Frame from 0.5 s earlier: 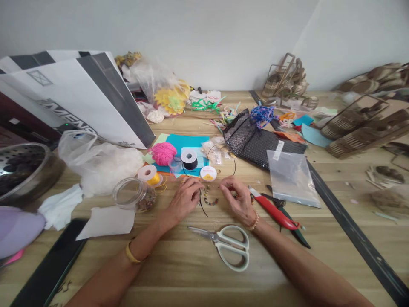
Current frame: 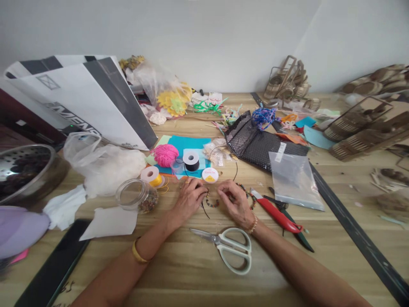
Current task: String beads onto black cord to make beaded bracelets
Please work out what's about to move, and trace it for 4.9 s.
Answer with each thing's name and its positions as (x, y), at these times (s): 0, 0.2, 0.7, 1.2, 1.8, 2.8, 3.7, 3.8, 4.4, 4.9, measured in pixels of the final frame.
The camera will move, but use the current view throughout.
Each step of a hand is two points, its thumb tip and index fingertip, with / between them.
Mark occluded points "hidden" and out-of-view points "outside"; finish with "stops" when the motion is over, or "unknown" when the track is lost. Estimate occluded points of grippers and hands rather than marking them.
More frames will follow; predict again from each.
small bead: hidden hidden (204, 192) (206, 195) (206, 194) (208, 198) (208, 197) (208, 196) (209, 200) (209, 201)
left hand: (206, 193)/(209, 193) (205, 194)/(207, 195) (203, 194)/(205, 196) (207, 197)/(205, 194) (207, 195)/(205, 193) (208, 199)/(207, 195) (208, 199)/(207, 196) (208, 199)/(207, 196) (209, 202)/(208, 201) (210, 201)/(207, 203)
right hand: (220, 191)/(218, 194) (220, 190)/(219, 194) (220, 191)/(216, 191) (216, 197)/(212, 198) (215, 200)/(213, 204) (215, 202)/(212, 205) stops

